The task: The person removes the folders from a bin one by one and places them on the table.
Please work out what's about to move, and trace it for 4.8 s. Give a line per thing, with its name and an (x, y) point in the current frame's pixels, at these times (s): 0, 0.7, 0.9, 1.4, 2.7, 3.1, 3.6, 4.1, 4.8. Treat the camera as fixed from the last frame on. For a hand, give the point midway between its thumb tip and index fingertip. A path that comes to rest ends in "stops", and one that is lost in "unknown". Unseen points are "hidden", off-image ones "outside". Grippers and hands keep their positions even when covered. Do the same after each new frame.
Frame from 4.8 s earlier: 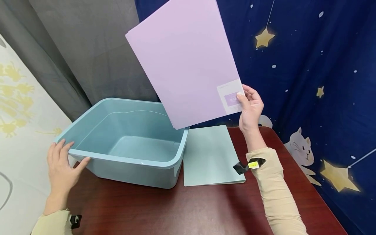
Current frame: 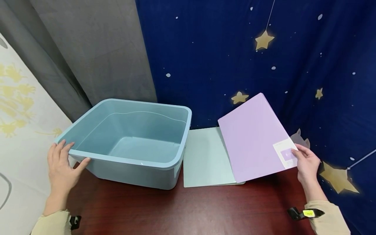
purple folder: (257, 140) (258, 145) (258, 146) (257, 150) (256, 154) stops
right hand: (291, 148) (290, 152) (290, 153) (290, 156) (290, 165) (291, 165) (292, 164) (290, 158) (284, 152)

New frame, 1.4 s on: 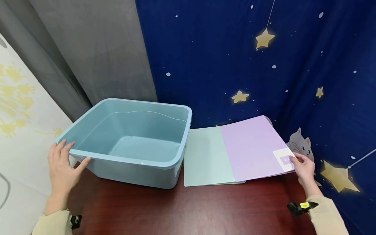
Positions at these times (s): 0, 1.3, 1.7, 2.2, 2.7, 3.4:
right hand: (290, 155) (291, 164) (292, 164) (293, 163) (290, 157) (285, 151)

